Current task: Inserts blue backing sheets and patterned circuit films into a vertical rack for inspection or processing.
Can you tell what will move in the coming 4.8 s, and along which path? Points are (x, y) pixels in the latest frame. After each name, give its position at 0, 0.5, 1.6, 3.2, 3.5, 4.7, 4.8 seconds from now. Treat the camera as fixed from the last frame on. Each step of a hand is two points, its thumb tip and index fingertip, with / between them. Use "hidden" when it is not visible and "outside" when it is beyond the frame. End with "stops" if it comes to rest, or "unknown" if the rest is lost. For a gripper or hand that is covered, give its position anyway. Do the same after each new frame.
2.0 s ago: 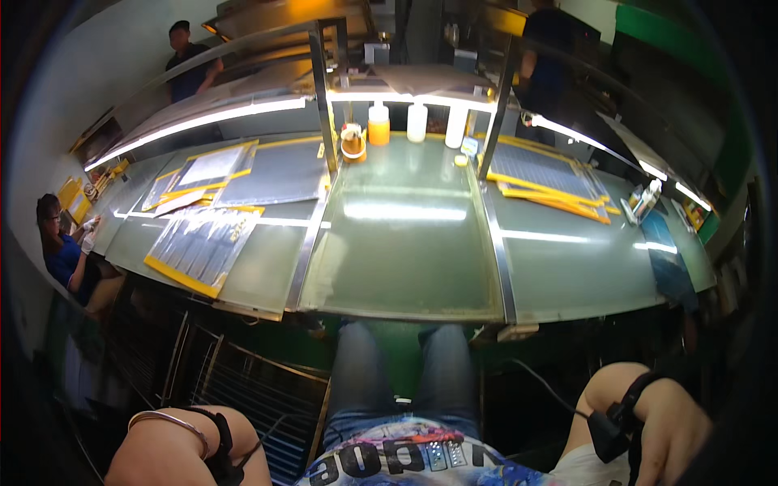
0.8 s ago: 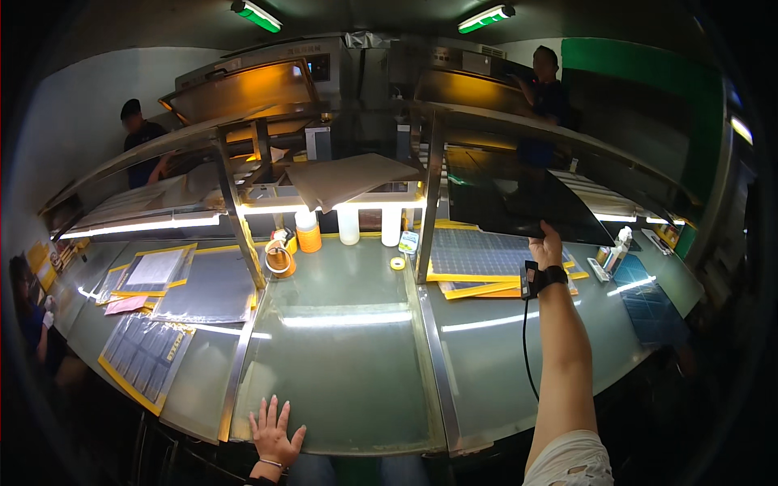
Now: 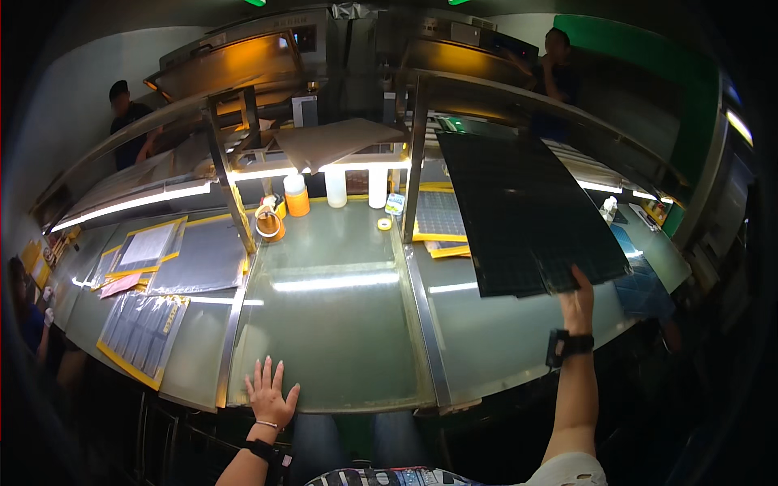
stack of blue fine-grid patterned panels: (529, 216) (554, 353) (508, 309) stops
clear film sleeve with large black patterns: hidden (526, 226) (492, 223) stops
left hand: (297, 390)/(280, 366) (296, 386)/(279, 362) (278, 378)/(265, 355) (279, 384)/(270, 360) unknown
right hand: (576, 269)/(570, 264) (573, 433)/(578, 422) (512, 453)/(506, 453) (503, 444)/(508, 440) (487, 444)/(491, 447) (503, 446)/(511, 445) (507, 442)/(515, 442)

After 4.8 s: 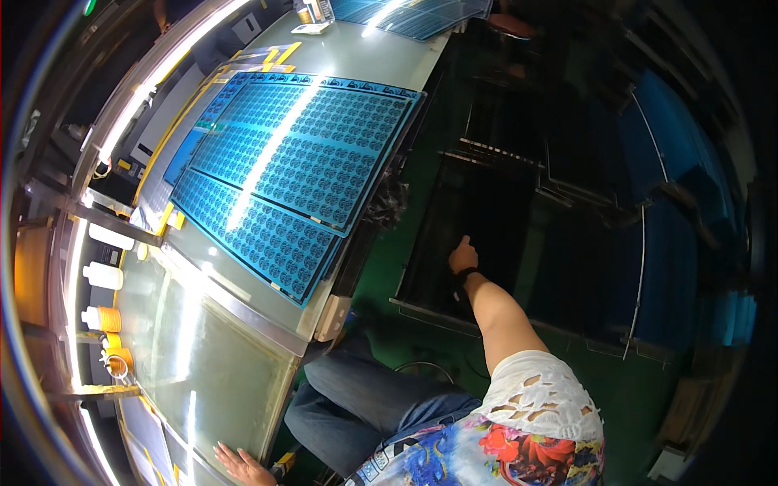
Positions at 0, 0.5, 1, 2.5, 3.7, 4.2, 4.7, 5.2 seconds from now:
plain blue backing sheet: hidden hidden (454, 252) (157, 349) (133, 420) (131, 436) (240, 410) (246, 401)
left hand: (240, 451)/(221, 445) (241, 450)/(223, 446) (249, 449)/(226, 443) (237, 482)/(251, 477) outside outside (300, 464)/(297, 446) (293, 456)/(297, 441)
right hand: (455, 251)/(463, 242) (445, 245)/(452, 246) (483, 229)/(489, 234) (279, 448)/(268, 442) (193, 404)/(183, 387) (304, 449)/(280, 421) (318, 380)/(301, 370) (380, 352)/(377, 350)

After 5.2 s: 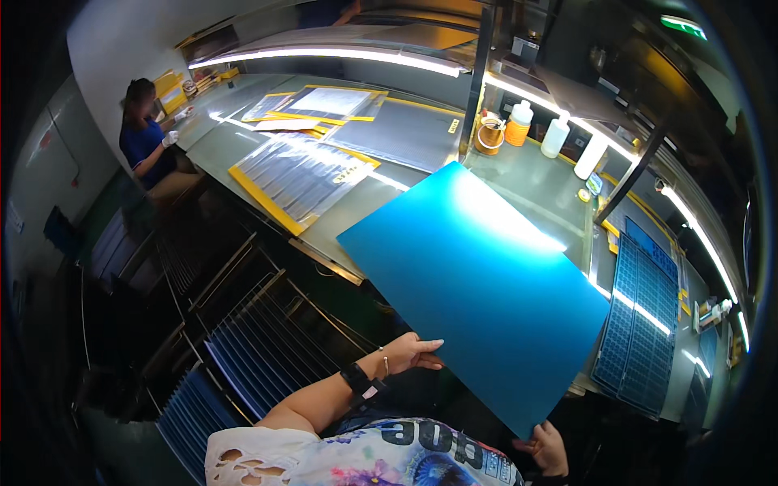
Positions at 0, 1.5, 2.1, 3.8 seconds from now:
plain blue backing sheet: (480, 292) (492, 260) stops
yellow-bordered circuit film: (301, 177) (306, 183) (335, 122) (377, 115)
left hand: (440, 340)/(449, 343) (269, 213)/(268, 224) (302, 143)/(296, 138) (388, 148)/(380, 141)
right hand: (541, 424)/(534, 419) (563, 381)/(561, 371) (566, 396)/(564, 389) (542, 383)/(530, 386)

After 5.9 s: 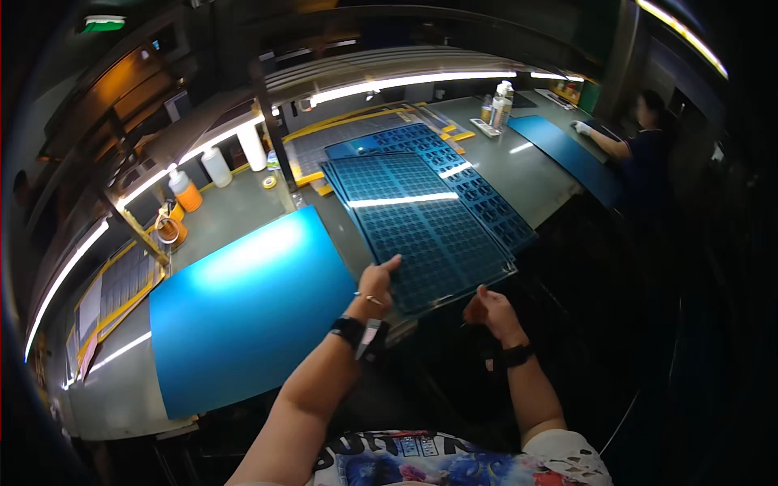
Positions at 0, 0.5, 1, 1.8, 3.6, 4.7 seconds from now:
stack of blue fine-grid patterned panels: (419, 231) (408, 214) (410, 219) (424, 210) (424, 210) hidden
clear film sleeve with large black patterns: (468, 194) (484, 196) (516, 272) (514, 221) (414, 217) (245, 325)
plain blue backing sheet: (468, 194) (484, 196) (517, 271) (519, 217) (446, 235) (446, 235)
left hand: (398, 257)/(401, 261) (352, 237)/(361, 242) (363, 244)/(368, 247) (383, 231)/(421, 246) (411, 283)/(415, 268) (165, 402)/(166, 408)
right hand: (483, 285)/(478, 300) (509, 246)/(509, 255) (559, 306)/(555, 298) (570, 344)/(562, 305) (660, 200)/(654, 190) (400, 323)/(401, 325)

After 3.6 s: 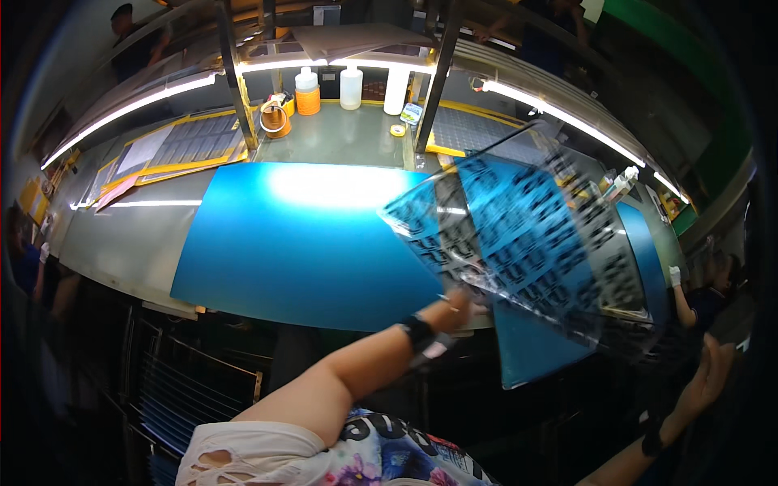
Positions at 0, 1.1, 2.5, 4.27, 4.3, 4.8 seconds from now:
plain blue backing sheet: (310, 241) (310, 241) (287, 256) (308, 252) (308, 253) (304, 261)
clear film sleeve with large black patterns: (529, 243) (320, 249) (273, 256) (300, 244) (300, 247) (298, 254)
left hand: (483, 296)/(491, 285) (178, 274)/(175, 279) (173, 296)/(170, 295) (183, 273)/(185, 255) (191, 260)/(192, 241) (227, 188)/(217, 175)
right hand: (708, 344)/(708, 335) (460, 326)/(459, 328) (467, 333)/(468, 340) (440, 199)/(439, 182) (441, 201)/(440, 183) (445, 209)/(436, 185)

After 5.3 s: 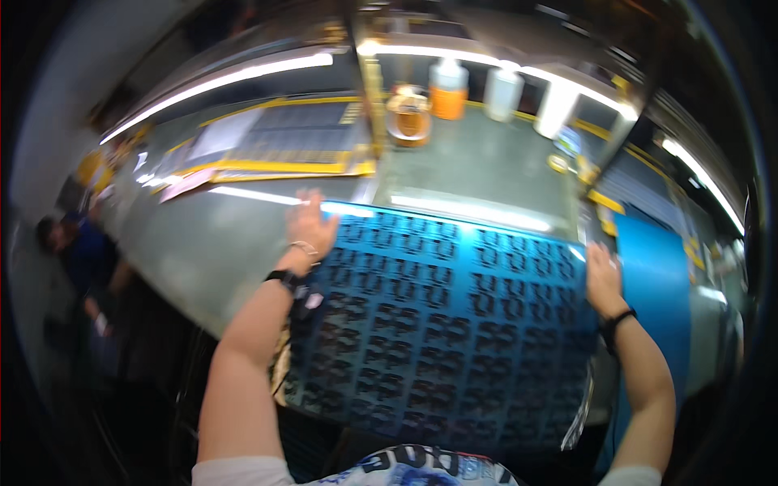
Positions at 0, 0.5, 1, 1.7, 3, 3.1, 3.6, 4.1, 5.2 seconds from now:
plain blue backing sheet: (440, 318) (461, 328) (494, 362) (458, 379) (506, 402) (497, 403) hidden (535, 412) (527, 413)
clear film sleeve with large black patterns: (440, 318) (461, 328) (494, 362) (458, 379) (506, 402) (497, 403) hidden (535, 412) (527, 413)
plain blue backing sheet: (656, 298) (656, 298) (656, 298) (656, 298) (656, 298) (656, 298) (656, 298) (656, 298) (685, 365)
right hand: (597, 272)/(596, 248) (594, 379)/(596, 343) (590, 377)/(594, 344) (575, 436)/(577, 417) (559, 438)/(560, 421) (561, 437)/(569, 419) (584, 406)/(593, 375) (561, 399)/(557, 389) unknown

